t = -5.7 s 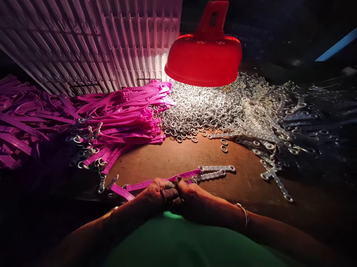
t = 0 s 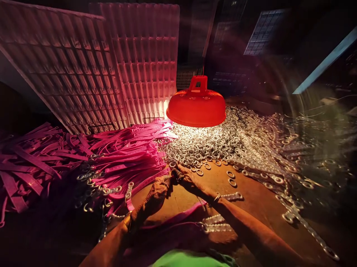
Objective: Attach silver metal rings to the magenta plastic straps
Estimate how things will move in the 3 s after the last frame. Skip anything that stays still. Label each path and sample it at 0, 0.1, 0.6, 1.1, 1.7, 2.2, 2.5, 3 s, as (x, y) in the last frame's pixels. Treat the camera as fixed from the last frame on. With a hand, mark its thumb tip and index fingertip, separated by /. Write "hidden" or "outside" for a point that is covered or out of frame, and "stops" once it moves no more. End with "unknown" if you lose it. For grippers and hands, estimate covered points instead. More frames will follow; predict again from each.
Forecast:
magenta plastic strap: (131, 207) (130, 206) (134, 234) (136, 236) (138, 235) (137, 239) (137, 233) (136, 236)
left hand: (174, 186)/(171, 189) (174, 184)/(170, 187) (190, 234)/(178, 253) unknown

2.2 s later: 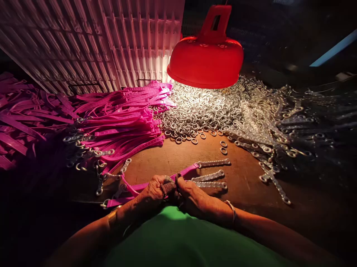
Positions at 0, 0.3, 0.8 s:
left hand: (178, 183)/(173, 193) (177, 178)/(173, 187) (176, 178)/(171, 182)
right hand: (176, 195)/(179, 191) (172, 188)/(178, 187) (180, 178)/(180, 186)

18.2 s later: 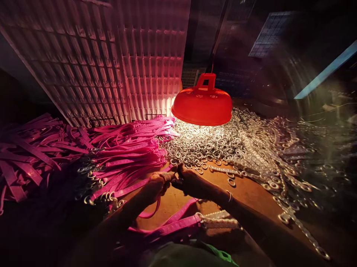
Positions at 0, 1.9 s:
magenta plastic strap: (153, 212) (166, 221)
left hand: (174, 179)/(171, 184) (145, 204)/(149, 196)
right hand: (176, 181)/(174, 177) (223, 193)/(218, 188)

